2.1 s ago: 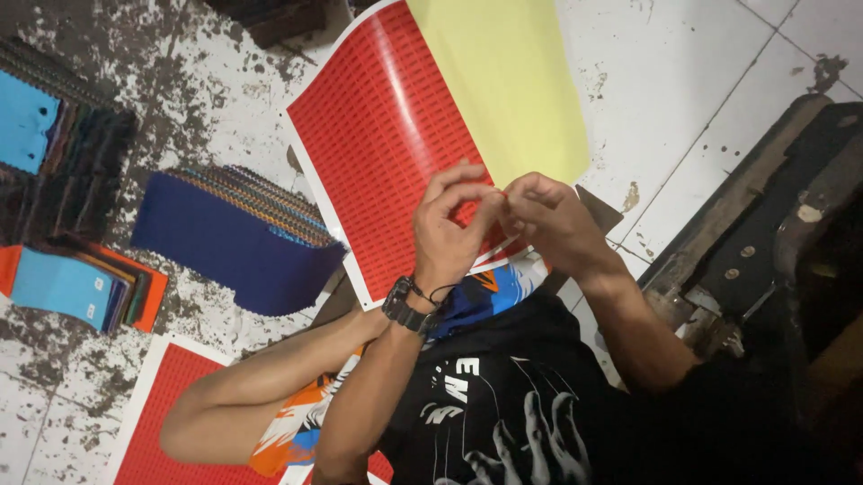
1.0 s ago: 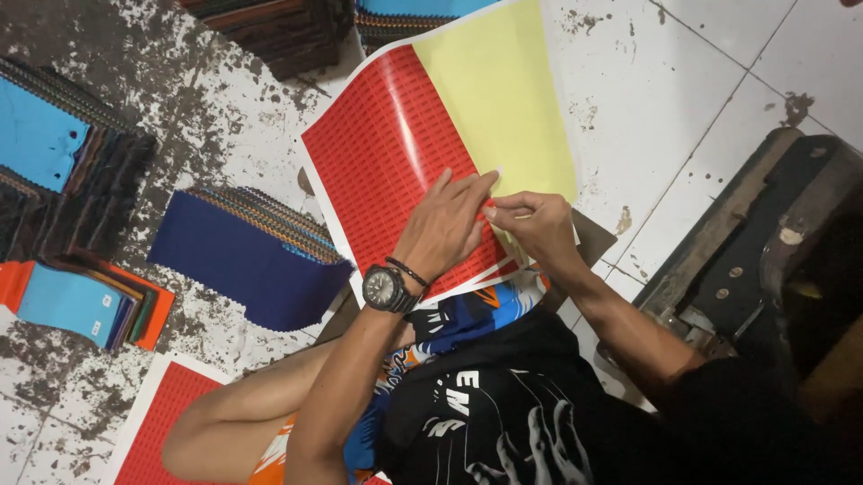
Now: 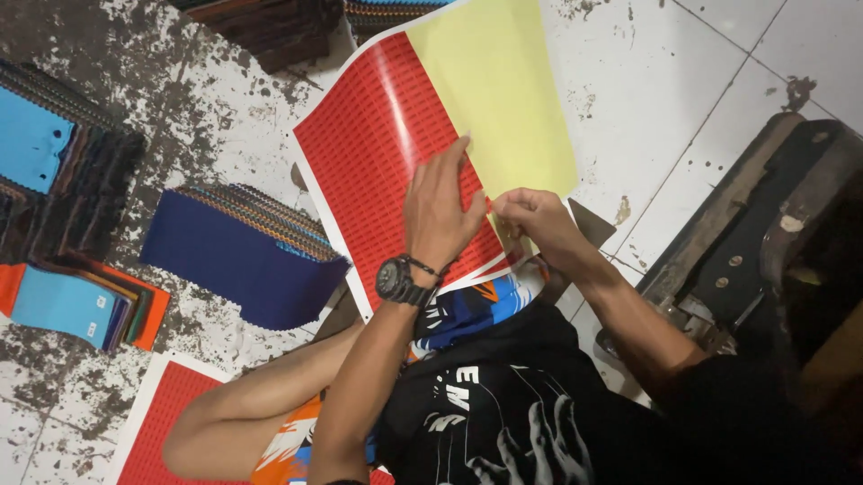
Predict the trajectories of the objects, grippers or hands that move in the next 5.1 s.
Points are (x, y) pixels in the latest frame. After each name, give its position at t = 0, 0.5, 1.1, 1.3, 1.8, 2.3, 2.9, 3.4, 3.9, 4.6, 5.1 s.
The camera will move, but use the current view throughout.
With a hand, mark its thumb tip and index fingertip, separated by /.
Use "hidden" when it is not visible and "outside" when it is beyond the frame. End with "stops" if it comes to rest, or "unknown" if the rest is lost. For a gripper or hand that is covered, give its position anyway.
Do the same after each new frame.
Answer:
small red sticker: (492, 206) (504, 201) (485, 203) (484, 198) (483, 182) hidden hidden (464, 146) hidden hidden hidden
small red sticker: hidden hidden hidden hidden hidden hidden hidden hidden (477, 178) (462, 188) (445, 191)
left hand: (481, 197)/(469, 142) (484, 194)/(471, 134) (478, 208)/(461, 148) (474, 210)/(462, 152) (468, 180)/(413, 129) (469, 172)/(437, 116) (467, 182)/(442, 113) (479, 176)/(417, 114) (464, 172)/(443, 99) (449, 143)/(395, 111) (460, 171)/(427, 98)
right hand: (498, 208)/(495, 208) (510, 202)/(506, 198) (484, 212)/(487, 195) (484, 207)/(492, 198) (492, 196)/(490, 177) (479, 193)/(487, 182) (476, 191)/(480, 186) (493, 195)/(492, 170) (472, 190)/(479, 178) (463, 191)/(472, 183) (467, 183)/(474, 173)

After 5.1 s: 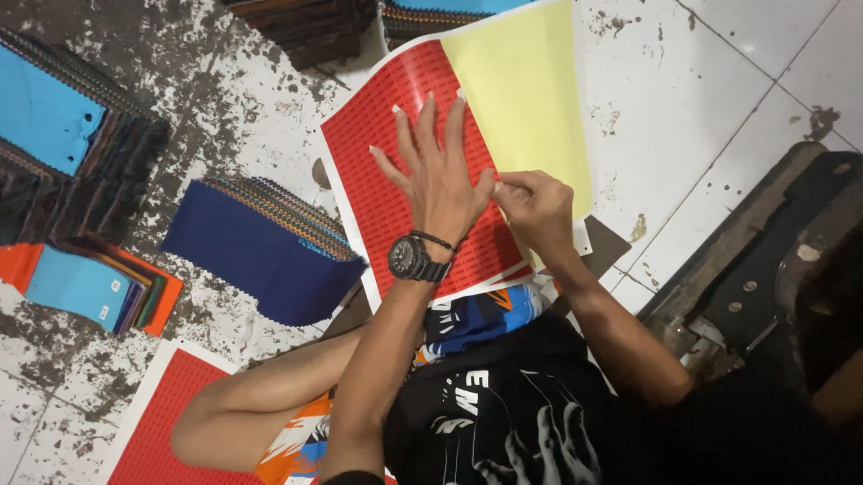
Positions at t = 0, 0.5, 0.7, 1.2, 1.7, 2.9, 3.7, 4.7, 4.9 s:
small red sticker: hidden hidden hidden (182, 209) (98, 300) hidden hidden hidden hidden
small red sticker: hidden hidden hidden (239, 224) (180, 294) (187, 232) hidden hidden hidden
small red sticker: hidden hidden hidden hidden hidden hidden (175, 259) (187, 233) (187, 230)
small red sticker: (473, 195) (455, 197) (448, 198) (259, 312) (185, 358) hidden (212, 298) hidden hidden
small red sticker: (498, 176) (517, 173) (459, 208) (274, 318) (201, 363) hidden (224, 306) hidden hidden
left hand: (486, 177)/(461, 102) (479, 144)/(437, 90) (429, 134)/(384, 102) (207, 252)/(242, 226) (116, 329)/(170, 295) (192, 278)/(182, 248) (181, 282)/(135, 257) (178, 279)/(185, 252) (176, 272)/(185, 247)
right hand: (491, 188)/(498, 179) (523, 176)/(521, 183) (474, 206)/(478, 212) (332, 197)/(327, 179) (201, 276)/(198, 273) (208, 216)/(206, 203) (228, 252)/(223, 247) (201, 227)/(209, 223) (204, 225)/(212, 218)

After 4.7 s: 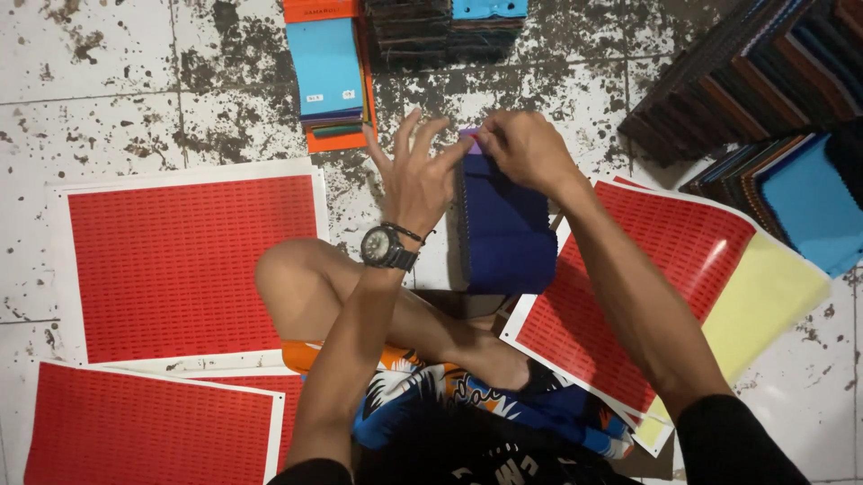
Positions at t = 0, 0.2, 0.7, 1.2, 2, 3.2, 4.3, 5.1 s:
small red sticker: hidden hidden hidden (456, 142) (474, 134) hidden hidden hidden
small red sticker: hidden hidden hidden (426, 189) (446, 190) (432, 184) hidden (430, 180)
left hand: (437, 156)/(465, 147) (446, 152)/(470, 145) (447, 150)/(466, 142) (434, 140)/(429, 93) (433, 157)/(454, 137) (433, 140)/(437, 100) (448, 154)/(469, 145) (440, 131)/(448, 103)
right hand: (482, 144)/(483, 146) (482, 144)/(485, 145) (484, 133)/(490, 130) (489, 175)/(493, 169) (484, 142)/(486, 146) (494, 181)/(490, 167) (479, 149)/(482, 151) (495, 139)/(505, 149)

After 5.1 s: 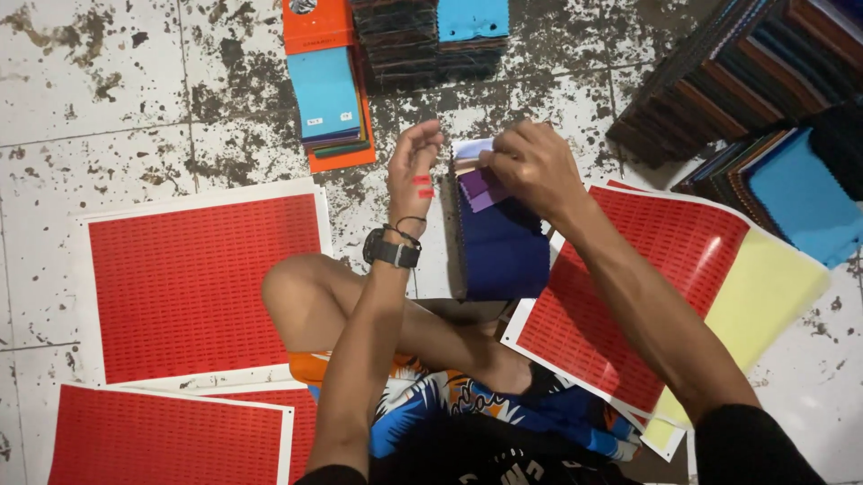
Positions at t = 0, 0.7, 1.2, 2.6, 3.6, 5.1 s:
small red sticker: (421, 179) (466, 178) (470, 173) (469, 147) hidden hidden
small red sticker: (425, 193) hidden hidden hidden (468, 164) (463, 150)
left hand: (432, 146)/(438, 120) (460, 131)/(458, 118) (440, 128)/(442, 120) (442, 166)/(458, 150) (423, 128)/(426, 118) (435, 171)/(456, 162)
right hand: (484, 151)/(495, 160) (477, 185)/(472, 180) (479, 176)/(474, 174) (488, 144)/(484, 138) (484, 173)/(478, 170) (474, 155)/(473, 158)

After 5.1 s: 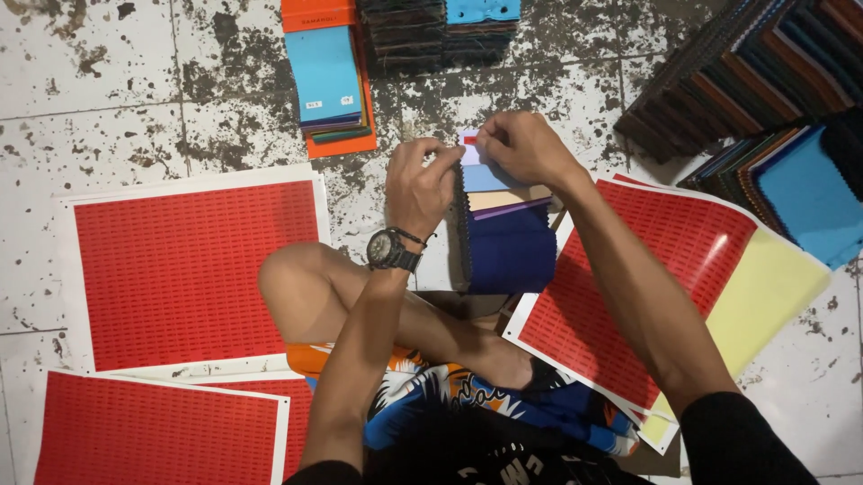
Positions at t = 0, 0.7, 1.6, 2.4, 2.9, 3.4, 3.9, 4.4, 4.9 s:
red sticker sheet with yellow backing: (672, 292) (672, 292) (672, 292) (672, 292) (672, 292) (672, 292) (689, 303) (682, 306) (707, 306)
small red sticker: hidden hidden hidden hidden hidden hidden hidden (683, 340) (707, 344)
left hand: (439, 161)/(462, 152) (445, 163)/(464, 144) (445, 177)/(469, 169) (460, 177)/(477, 169) (468, 199)/(445, 161) (486, 216)/(457, 169) (670, 334)/(708, 337) (659, 344)/(691, 331) (708, 356)/(706, 335)
right hand: (480, 146)/(479, 149) (510, 135)/(508, 130) (522, 196)/(497, 154) (517, 285)/(511, 279) (550, 235)/(559, 204) (538, 222)/(558, 180) (685, 349)/(687, 336) (676, 336)/(684, 338) (702, 351)/(710, 337)

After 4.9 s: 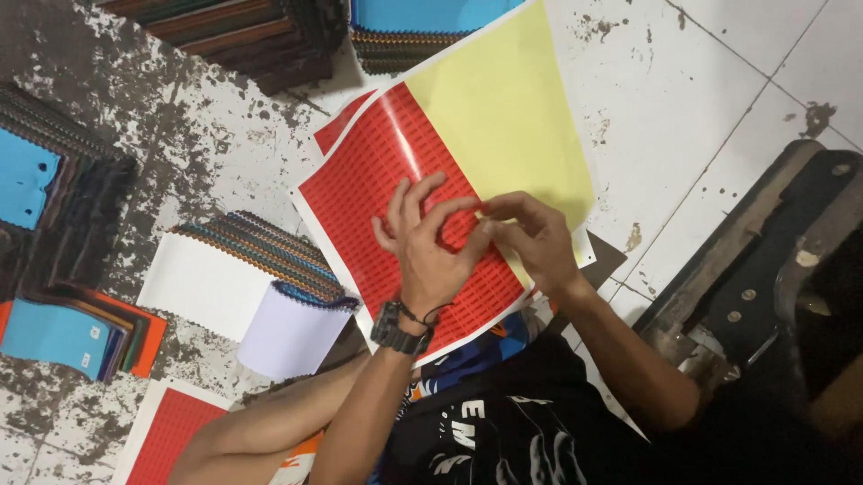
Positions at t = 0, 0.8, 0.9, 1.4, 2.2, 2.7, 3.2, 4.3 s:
small red sticker: hidden (475, 202) (485, 190) hidden hidden hidden (459, 161) hidden
left hand: (487, 224)/(474, 204) (464, 218)/(469, 163) (476, 220)/(454, 154) (464, 199)/(449, 140) (478, 197)/(414, 131) (463, 195)/(456, 127) (475, 195)/(419, 131) (456, 194)/(425, 120)
right hand: (484, 221)/(479, 201) (478, 204)/(485, 200) (488, 205)/(488, 193) (469, 206)/(477, 191) (488, 215)/(486, 188) (468, 204)/(476, 196) (478, 208)/(480, 185) (467, 196)/(476, 191)

